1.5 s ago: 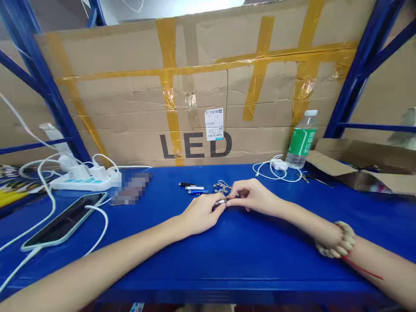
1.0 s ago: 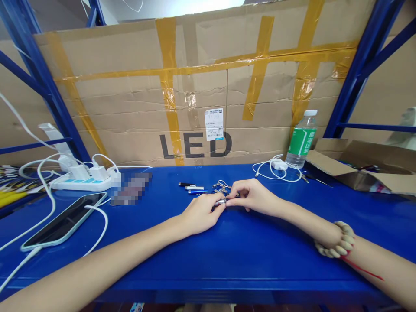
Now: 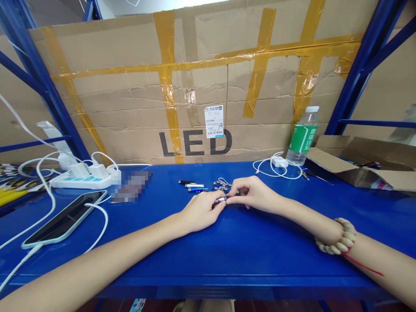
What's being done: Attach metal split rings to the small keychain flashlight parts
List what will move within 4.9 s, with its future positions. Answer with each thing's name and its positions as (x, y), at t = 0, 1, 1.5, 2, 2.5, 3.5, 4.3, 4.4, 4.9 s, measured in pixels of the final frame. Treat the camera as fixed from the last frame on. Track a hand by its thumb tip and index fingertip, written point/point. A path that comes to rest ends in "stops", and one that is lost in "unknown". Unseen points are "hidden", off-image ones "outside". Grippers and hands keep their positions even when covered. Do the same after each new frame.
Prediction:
metal split ring: (227, 198) (227, 198) (227, 199) (227, 199) (227, 199) (227, 199) (225, 194) (225, 193) (224, 190)
left hand: (225, 202)/(227, 205) (226, 202)/(227, 206) (226, 202)/(226, 207) (226, 203)/(229, 204) (226, 203)/(228, 205) (226, 202)/(228, 205) (226, 199)/(232, 195) (226, 198)/(232, 197) (223, 192)/(226, 197)
right hand: (227, 203)/(231, 201) (226, 203)/(231, 201) (226, 203)/(232, 201) (226, 204)/(232, 202) (226, 204)/(233, 201) (226, 203)/(231, 201) (222, 195)/(233, 203) (222, 196)/(232, 203) (226, 191)/(225, 189)

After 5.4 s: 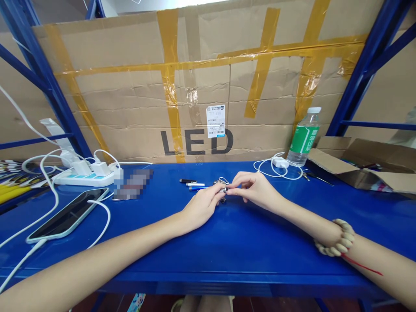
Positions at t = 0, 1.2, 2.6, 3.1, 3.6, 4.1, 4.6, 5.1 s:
left hand: (224, 191)/(230, 195) (226, 194)/(231, 198) (226, 200)/(230, 204) (226, 200)/(232, 204) (224, 196)/(233, 197) (222, 192)/(227, 192) (224, 193)/(228, 198) (226, 198)/(228, 202)
right hand: (227, 193)/(226, 191) (225, 189)/(231, 190) (228, 200)/(235, 205) (225, 198)/(237, 213) (225, 194)/(234, 208) (229, 191)/(228, 189) (229, 192)/(227, 187) (230, 194)/(231, 198)

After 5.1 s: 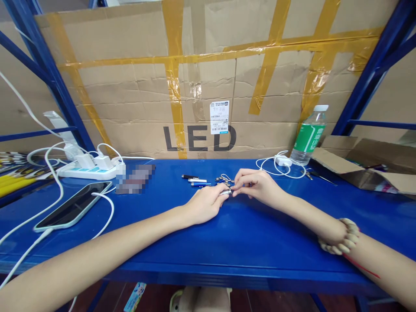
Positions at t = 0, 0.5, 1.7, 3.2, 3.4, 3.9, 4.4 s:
small white keychain flashlight: (225, 192) (225, 193) (226, 192) (224, 193) (224, 193) (222, 187) (213, 181)
left hand: (228, 194)/(230, 199) (228, 193)/(230, 197) (228, 194)/(232, 197) (226, 195)/(226, 198) (226, 195)/(226, 197) (226, 189)/(230, 185) (220, 180)/(224, 181)
right hand: (232, 191)/(233, 194) (233, 192)/(234, 195) (233, 194)/(235, 195) (228, 192)/(236, 195) (226, 192)/(237, 196) (227, 184)/(238, 191) (238, 179)/(242, 182)

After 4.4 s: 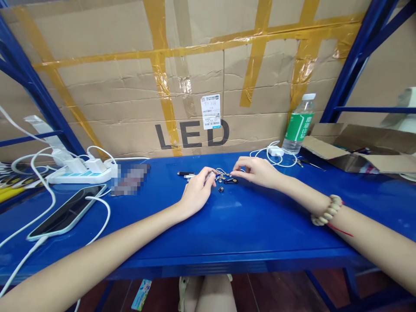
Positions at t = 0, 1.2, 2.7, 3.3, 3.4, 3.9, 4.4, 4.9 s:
left hand: (214, 174)/(219, 175) (207, 170)/(212, 174) (208, 169)/(213, 172) (211, 171)/(216, 174) stops
right hand: (232, 172)/(236, 175) (224, 186)/(215, 182) (222, 184)/(212, 179) (224, 181)/(217, 181) (224, 180)/(217, 179) (225, 182)/(220, 182) (223, 185)/(221, 186) (222, 186)/(219, 187)

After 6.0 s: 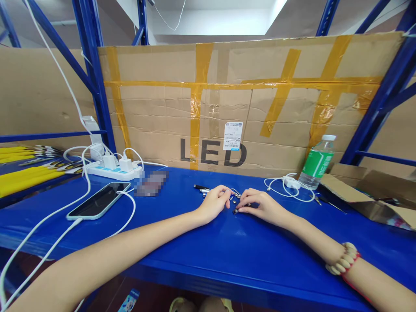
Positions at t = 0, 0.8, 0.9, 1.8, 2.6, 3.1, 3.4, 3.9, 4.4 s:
small white keychain flashlight: hidden hidden hidden (225, 196) (232, 202) stops
left hand: (230, 191)/(233, 195) (232, 191)/(234, 195) (233, 191)/(235, 195) (236, 194)/(237, 199) (241, 200)/(243, 202) (241, 200)/(243, 206) stops
right hand: (238, 211)/(235, 211) (239, 205)/(236, 206) (240, 203)/(237, 204) (240, 200)/(239, 201) (242, 193)/(241, 196) stops

